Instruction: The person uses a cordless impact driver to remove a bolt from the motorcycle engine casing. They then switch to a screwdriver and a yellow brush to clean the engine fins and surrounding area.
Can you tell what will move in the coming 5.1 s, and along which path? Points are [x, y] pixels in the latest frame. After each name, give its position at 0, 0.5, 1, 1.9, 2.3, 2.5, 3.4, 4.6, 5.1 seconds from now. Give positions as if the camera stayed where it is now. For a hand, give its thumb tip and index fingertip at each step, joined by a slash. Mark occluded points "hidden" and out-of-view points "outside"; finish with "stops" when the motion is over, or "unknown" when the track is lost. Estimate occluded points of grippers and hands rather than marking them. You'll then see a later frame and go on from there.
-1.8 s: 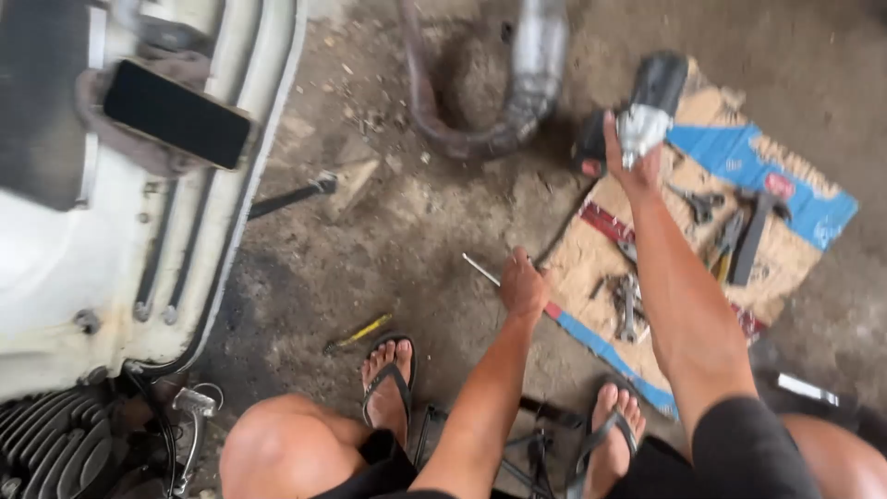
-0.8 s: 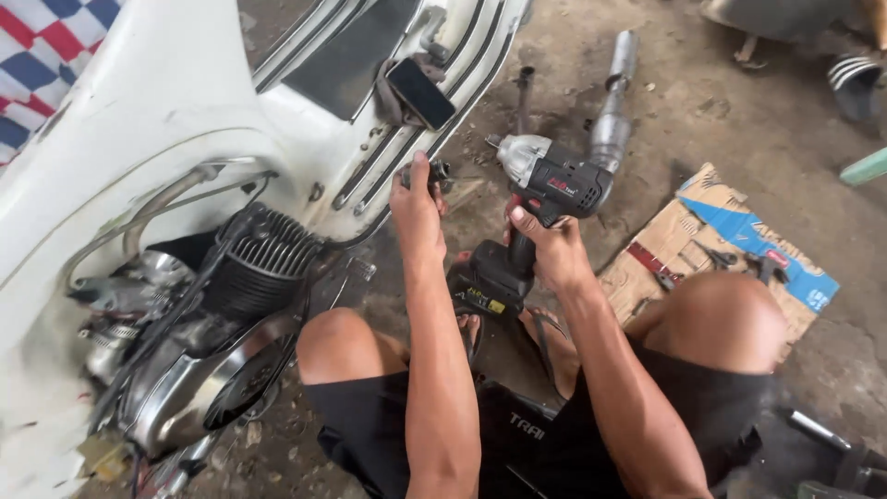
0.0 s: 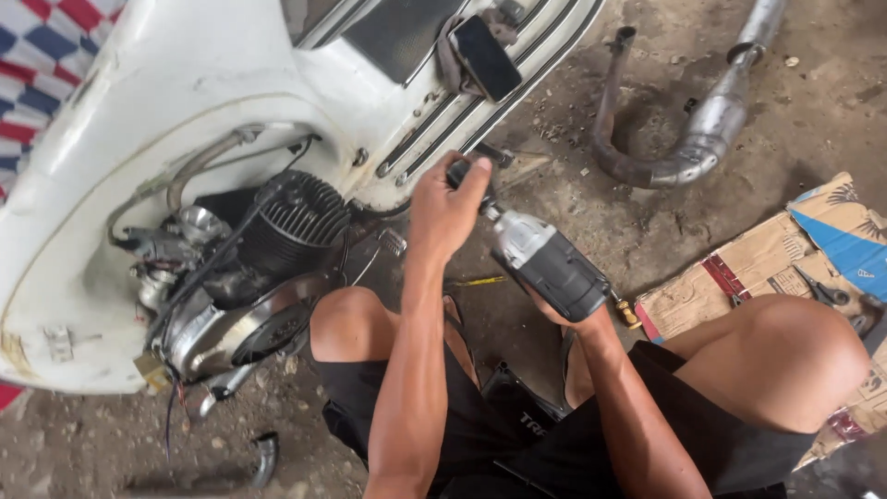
cordless impact driver: [547, 266] [555, 275] [553, 276] [546, 268] [514, 213] [489, 198] [462, 206] [409, 197] [404, 195]
dark metal socket: [462, 176] [490, 206] [479, 213] [441, 199] [428, 194] [410, 198] [378, 207] [343, 201] [341, 198]
left hand: [492, 170]/[485, 190] [496, 171]/[504, 175] [479, 183]/[495, 201] [472, 185]/[458, 200] [430, 209]/[456, 218] [433, 209]/[444, 221] [410, 230]/[406, 239] [375, 265]/[375, 256] [399, 258]/[382, 251]
right hand: [515, 272]/[516, 248] [543, 278]/[546, 246] [533, 269]/[532, 246] [529, 262]/[524, 248] [492, 209]/[476, 197] [466, 210]/[439, 200] [440, 216]/[432, 207] [388, 213]/[390, 207] [388, 219]/[384, 209]

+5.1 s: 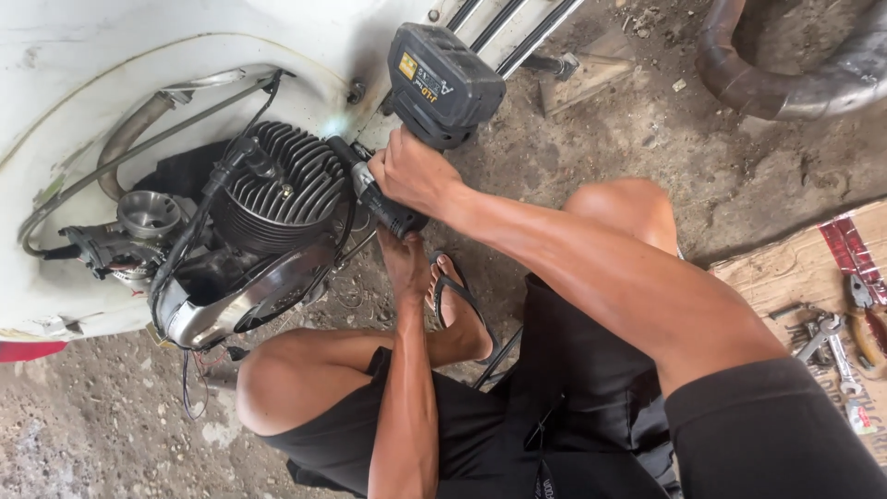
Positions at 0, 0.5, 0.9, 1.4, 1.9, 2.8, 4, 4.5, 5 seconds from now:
cordless impact driver: [419, 139] [416, 144] [417, 148] [416, 151] [417, 152] [414, 155] [412, 158] [441, 183] [605, 141]
dark metal socket: [340, 147] [337, 149] [338, 149] [336, 149] [337, 151] [333, 155] [333, 158] [353, 183] outside
left hand: [407, 229]/[395, 207] [402, 235]/[397, 209] [398, 238]/[391, 209] [398, 236]/[391, 207] [398, 238]/[389, 205] [397, 239]/[393, 206] [393, 236]/[390, 207] [410, 246]/[407, 216] [442, 220]/[461, 167]
right hand: [401, 168]/[396, 155] [401, 172]/[401, 163] [400, 177]/[403, 170] [398, 178]/[403, 170] [401, 177]/[406, 172] [399, 178]/[404, 172] [395, 176]/[385, 156] [417, 181]/[410, 165] [560, 140]/[600, 81]

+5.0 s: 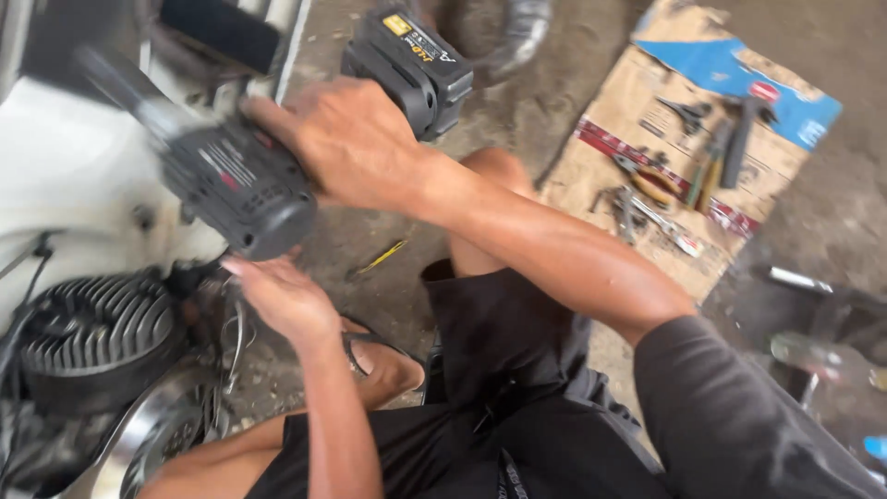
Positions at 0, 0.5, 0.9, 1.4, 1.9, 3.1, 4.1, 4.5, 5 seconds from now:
cordless impact driver: [298, 146] [700, 140] [718, 248] [738, 268] [737, 269] [728, 279] stops
dark metal socket: [111, 76] [668, 34] [737, 187] [784, 218] stops
amber-handled screwdriver: [517, 212] [517, 212] [517, 212] [517, 212] [517, 212] [507, 205] [263, 312] [269, 337] [294, 337]
left hand: [232, 269]/[239, 224] [642, 119]/[607, 148] [616, 189]/[612, 188] [590, 165]/[584, 162] [571, 166]/[562, 157] [489, 98]/[490, 71] [135, 381]/[186, 265] [224, 345]/[237, 306] [276, 333]/[289, 308]
right hand: [274, 161]/[257, 108] [595, 148]/[608, 118] [656, 251]/[665, 240] [694, 256]/[689, 258] [679, 259]/[698, 261] [520, 222]/[531, 208] [288, 335]/[302, 317] [307, 346]/[322, 331] [317, 351]/[326, 333]

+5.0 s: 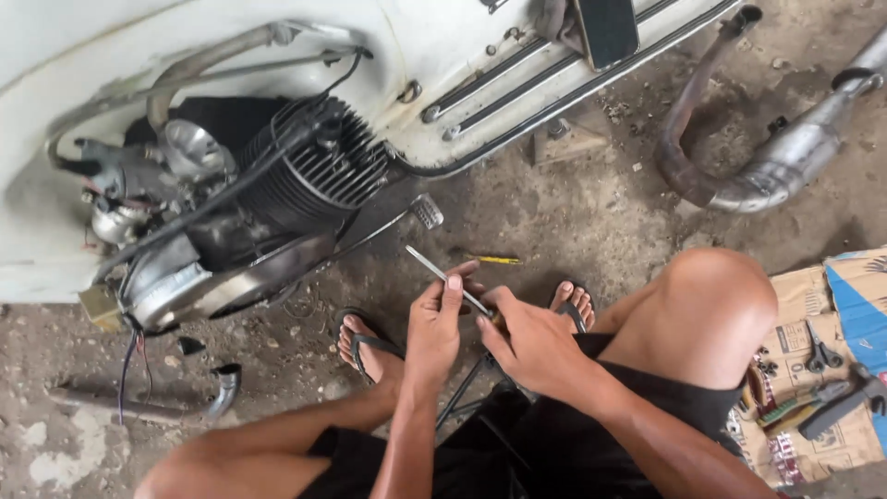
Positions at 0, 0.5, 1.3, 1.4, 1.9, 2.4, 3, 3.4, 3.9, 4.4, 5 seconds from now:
amber-handled screwdriver: [460, 291] [405, 296] [338, 236] [337, 242] [379, 314] [383, 246] [452, 278] [454, 259] [458, 259] [456, 287] [404, 280]
yellow brush: [491, 258] [491, 258] [491, 258] [491, 258] [491, 258] [491, 258] [491, 258] [482, 250] [481, 247] [510, 226] [444, 177]
black folding stool: [474, 395] [474, 395] [466, 420] [479, 423] [476, 420] [489, 418] [494, 372] stops
left hand: [456, 278]/[474, 264] [421, 276]/[436, 259] [371, 279]/[389, 279] [371, 284]/[388, 282] [406, 318]/[421, 316] [417, 277]/[431, 277] [453, 281]/[459, 278] [461, 280]/[462, 275] [465, 281]/[468, 273] [462, 282]/[463, 275] [411, 299]/[406, 296]
right hand: [480, 321]/[483, 307] [452, 295]/[447, 264] [501, 416]/[507, 402] [536, 403]/[539, 408] [525, 405]/[511, 382] [543, 407]/[539, 406] [528, 310]/[534, 295] [487, 259]/[495, 249] [489, 251]/[490, 244] [522, 240]/[522, 223] [460, 180]/[463, 171]

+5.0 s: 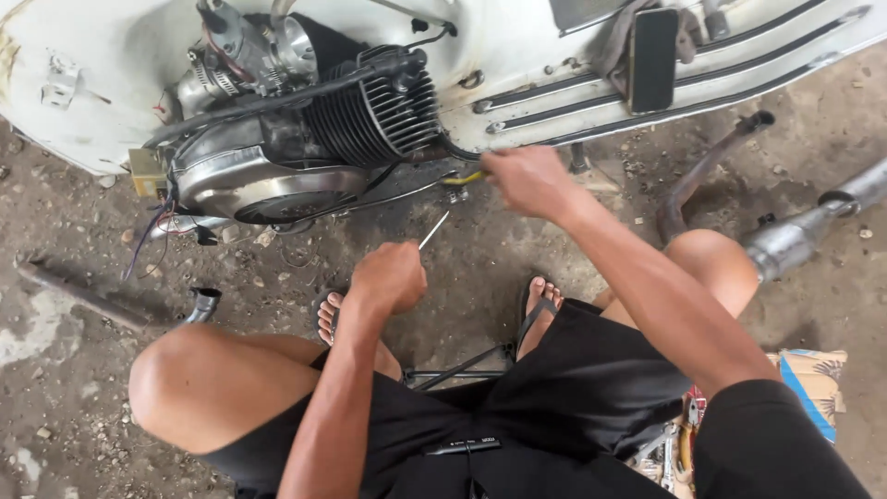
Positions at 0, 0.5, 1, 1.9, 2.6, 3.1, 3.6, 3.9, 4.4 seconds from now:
amber-handled screwdriver: [421, 245] [397, 255] [405, 247] [424, 264] [415, 268] [408, 266] [408, 262] [417, 263] [420, 264]
yellow brush: [474, 177] [507, 164] [501, 181] [469, 187] [467, 190] [505, 173] [501, 173] [504, 169] [472, 189]
left hand: [416, 272]/[410, 272] [389, 278]/[392, 284] [399, 272]/[397, 260] [414, 293]/[412, 275] [405, 296]/[404, 280] [398, 293]/[397, 276] [398, 285]/[398, 268] [408, 285]/[409, 269] [412, 285]/[411, 269]
right hand: [487, 184]/[492, 177] [511, 173]/[514, 172] [497, 188]/[501, 189] [461, 201]/[471, 206] [457, 201]/[472, 196] [500, 177]/[509, 168] [488, 183]/[498, 180] [497, 185]/[505, 176] [466, 196]/[476, 196]

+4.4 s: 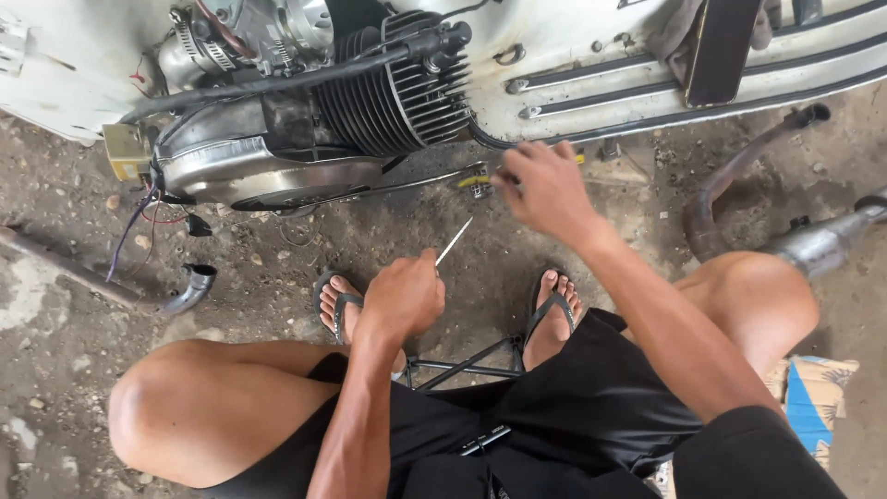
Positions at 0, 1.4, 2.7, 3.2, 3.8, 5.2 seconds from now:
amber-handled screwdriver: [441, 258] [437, 263] [417, 285] [415, 279] [415, 277] [413, 271]
yellow brush: [502, 175] [538, 162] [404, 197] [404, 200] [408, 201] [420, 194]
left hand: [432, 283]/[429, 262] [428, 288]/[423, 267] [408, 309]/[404, 299] [405, 299]/[403, 286] [409, 300]/[403, 290] [406, 292]/[403, 282]
right hand: [495, 182]/[506, 182] [525, 173]/[538, 171] [431, 166]/[407, 165] [433, 164]/[407, 166] [436, 164]/[406, 159] [441, 164]/[422, 155]

